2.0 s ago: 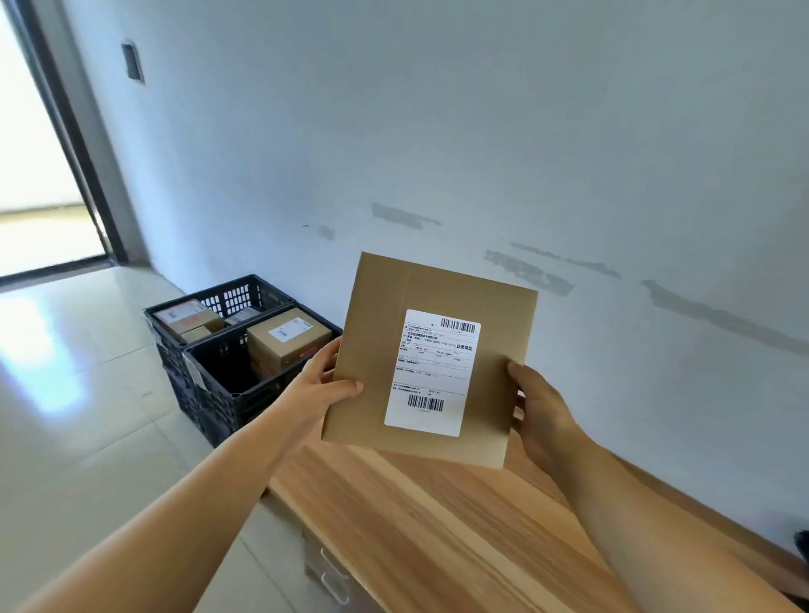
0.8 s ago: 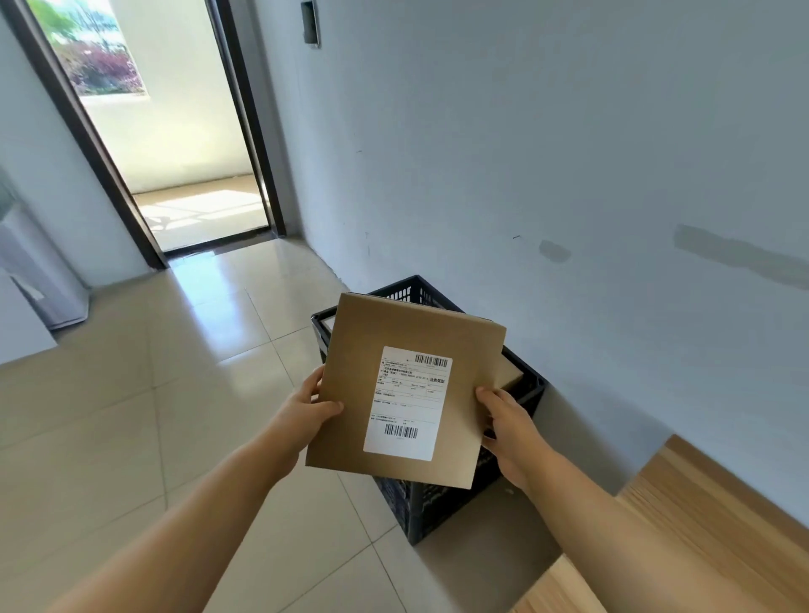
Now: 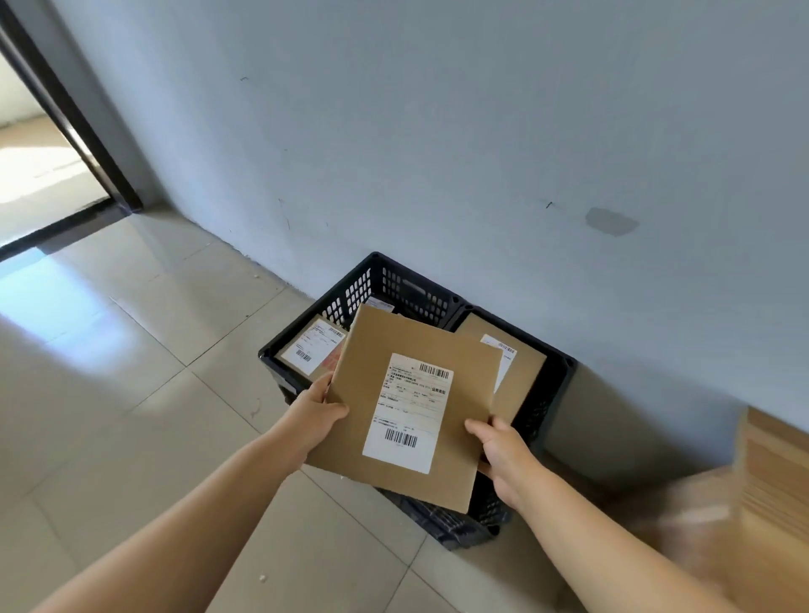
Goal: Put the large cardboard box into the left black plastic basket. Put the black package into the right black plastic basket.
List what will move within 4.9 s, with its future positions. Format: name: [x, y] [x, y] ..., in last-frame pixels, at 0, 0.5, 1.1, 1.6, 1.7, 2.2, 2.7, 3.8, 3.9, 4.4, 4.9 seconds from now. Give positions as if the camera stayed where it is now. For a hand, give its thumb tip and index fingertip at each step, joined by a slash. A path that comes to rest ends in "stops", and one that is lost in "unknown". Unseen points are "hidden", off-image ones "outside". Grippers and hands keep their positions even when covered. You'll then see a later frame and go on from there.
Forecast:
large cardboard box: [407, 407] [444, 352] [395, 278] [380, 296] [379, 299] [378, 308] [376, 310] stops
left hand: [344, 410]/[343, 374] [381, 333]/[390, 310] [342, 267]/[353, 254] [334, 293]/[357, 274] [334, 298]/[359, 279] [339, 309]/[363, 292] [352, 314]/[371, 295] [350, 296]/[369, 290] [360, 288]/[377, 284] [416, 294]/[432, 296] [563, 444]/[582, 446]
right hand: [466, 422]/[466, 413] [480, 370]/[483, 365] [418, 296]/[435, 292] [395, 321]/[416, 315] [395, 326]/[416, 318] [386, 339]/[413, 324] [384, 339]/[411, 325] [400, 313]/[413, 308] [405, 306]/[416, 302] [447, 324]/[462, 317] [611, 545]/[618, 515]

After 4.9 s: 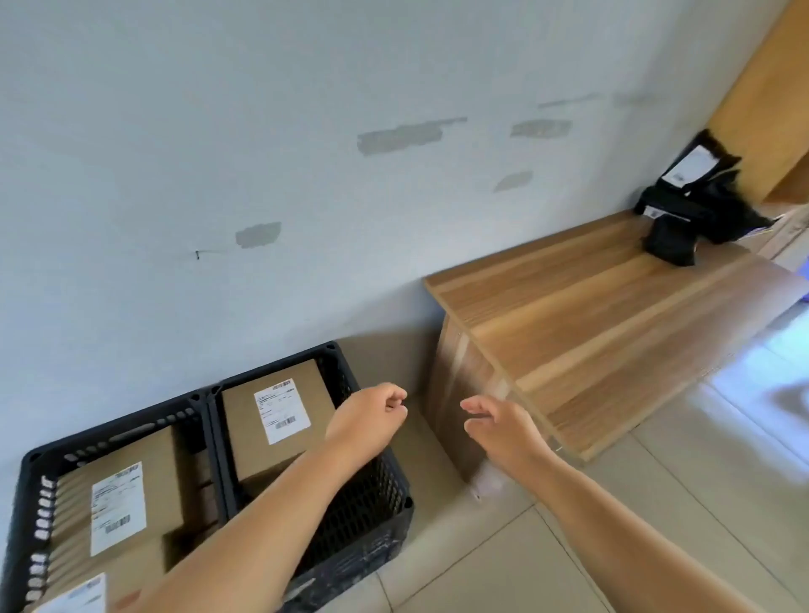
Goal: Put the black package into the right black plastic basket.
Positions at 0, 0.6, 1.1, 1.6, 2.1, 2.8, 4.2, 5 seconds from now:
black plastic package: [671, 240] [671, 240] [671, 240] [671, 240] [671, 240] [671, 240] [683, 223] [708, 128]
left hand: [412, 401]/[419, 388] [677, 348]/[670, 344] [732, 264]/[727, 266] [777, 258]/[775, 259] [738, 252]/[740, 251] [706, 232]/[692, 229] [716, 207]/[694, 210] [755, 125]/[740, 106]
right hand: [484, 419]/[469, 400] [750, 384]/[729, 368] outside outside outside/[795, 262] [747, 244]/[738, 240] [729, 216]/[715, 215] [772, 114]/[765, 107]

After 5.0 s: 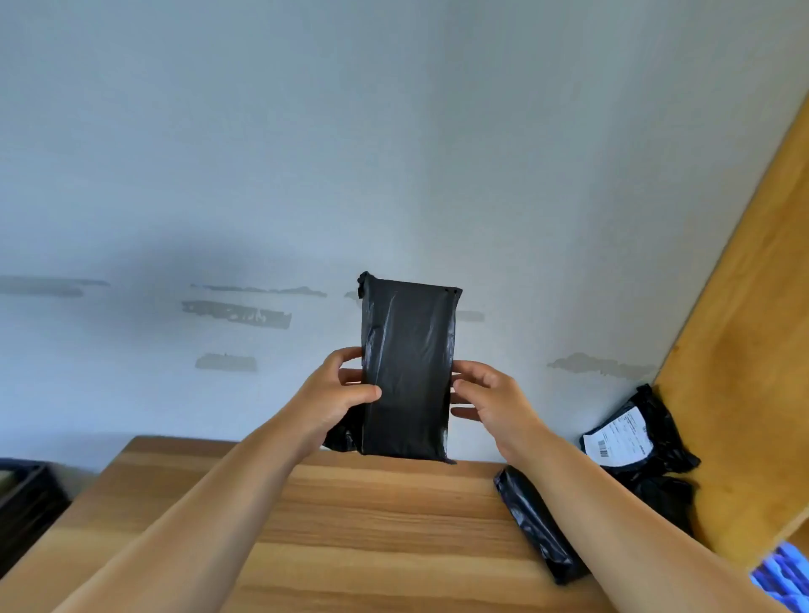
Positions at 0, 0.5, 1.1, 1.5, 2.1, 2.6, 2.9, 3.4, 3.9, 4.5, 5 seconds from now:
black plastic package: [407, 369] [400, 321] [398, 333] [395, 321] [402, 311] [371, 363] [276, 431] outside outside outside outside
left hand: [378, 388]/[369, 348] [351, 355]/[360, 306] [362, 328]/[356, 317] [361, 344]/[349, 288] [377, 337]/[362, 291] [348, 396]/[330, 368] [243, 480]/[220, 451] outside unknown
right hand: [459, 381]/[440, 364] [465, 309]/[434, 317] [447, 337]/[429, 344] [423, 374]/[430, 340] [431, 387]/[437, 335] [409, 440]/[405, 391] [328, 511]/[319, 454] outside outside outside outside

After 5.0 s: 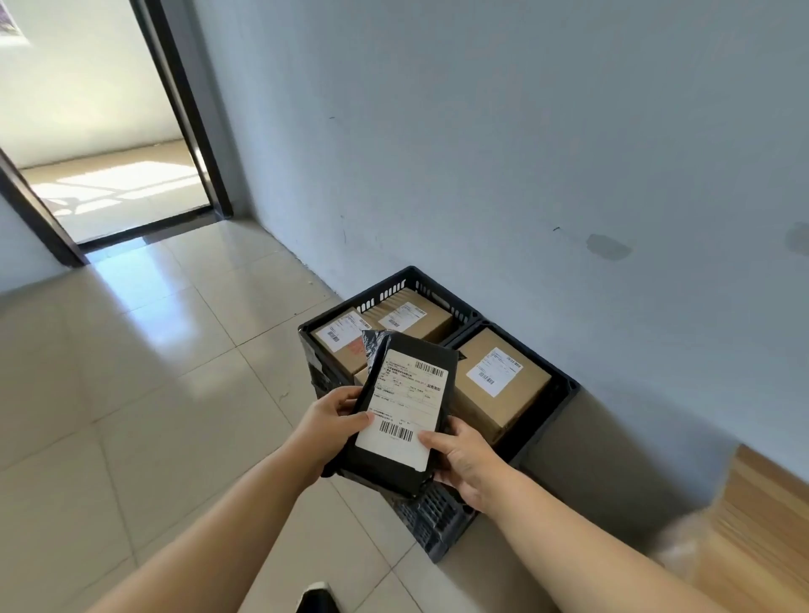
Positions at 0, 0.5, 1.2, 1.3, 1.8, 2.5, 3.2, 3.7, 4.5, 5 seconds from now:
black plastic package: [399, 412] [408, 377] [430, 392] [430, 393] [436, 385] [437, 413] [437, 437] stops
left hand: [371, 409]/[368, 388] [383, 366]/[389, 353] [405, 378]/[413, 375] [408, 379]/[411, 381] [419, 384]/[419, 381] [423, 415]/[465, 402] [424, 438]/[451, 426] [412, 438]/[436, 434] [465, 366]/[471, 374] [563, 396]/[577, 403]
right hand: [413, 435]/[421, 416] [413, 403]/[422, 390] [432, 408]/[441, 405] [432, 409]/[440, 407] [437, 402]/[456, 391] [452, 416]/[462, 410] [441, 458]/[453, 460] [443, 454]/[456, 458] [485, 388]/[488, 385] [582, 436]/[589, 426]

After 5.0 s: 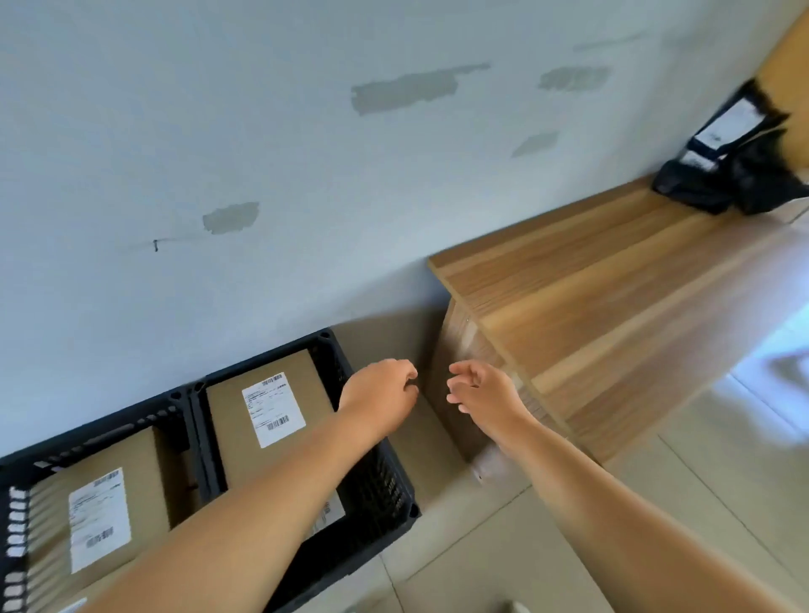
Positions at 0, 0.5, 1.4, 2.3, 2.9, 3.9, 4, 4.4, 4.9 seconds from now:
black plastic package: [691, 186] [691, 186] [691, 186] [691, 186] [697, 190] [696, 185] [704, 172] [729, 111] [760, 54]
left hand: [420, 377]/[424, 365] [716, 344]/[700, 340] outside [781, 188]/[788, 185] [747, 200]/[743, 199] [777, 166]/[763, 166] [788, 147]/[769, 148] outside/[782, 92] outside
right hand: [466, 385]/[455, 371] [776, 376]/[764, 362] outside outside [752, 181]/[743, 168] [770, 174]/[763, 149] [781, 160]/[777, 134] outside outside

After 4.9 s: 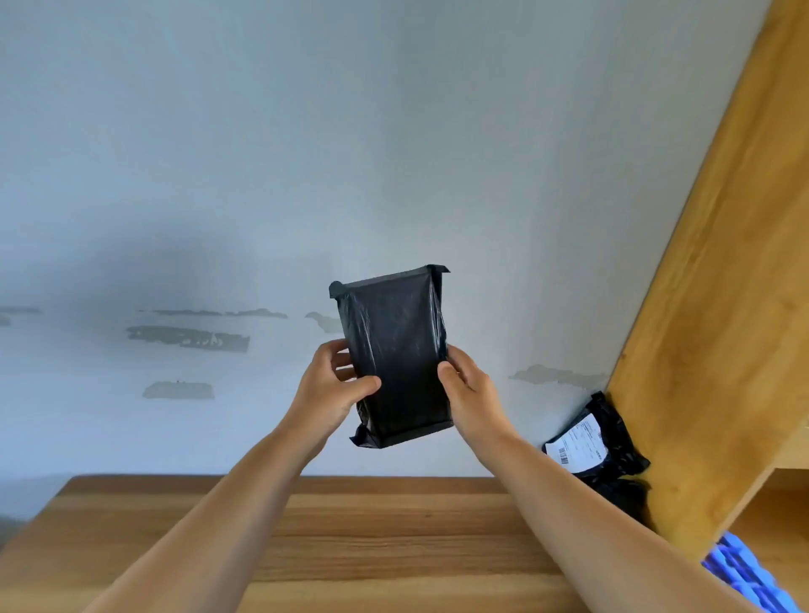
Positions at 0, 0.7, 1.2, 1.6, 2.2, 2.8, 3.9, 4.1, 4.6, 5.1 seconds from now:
black plastic package: [394, 355] [402, 357] [400, 360] [403, 330] [373, 329] [273, 378] outside hidden hidden outside
left hand: [374, 379]/[357, 345] [348, 368]/[368, 346] [364, 365]/[366, 337] [362, 357]/[355, 322] [334, 372]/[323, 331] [205, 440]/[193, 403] unknown
right hand: [444, 363]/[423, 355] [478, 332]/[433, 356] [437, 382]/[427, 367] [432, 397]/[436, 351] [399, 410]/[401, 348] [294, 471]/[300, 399] unknown

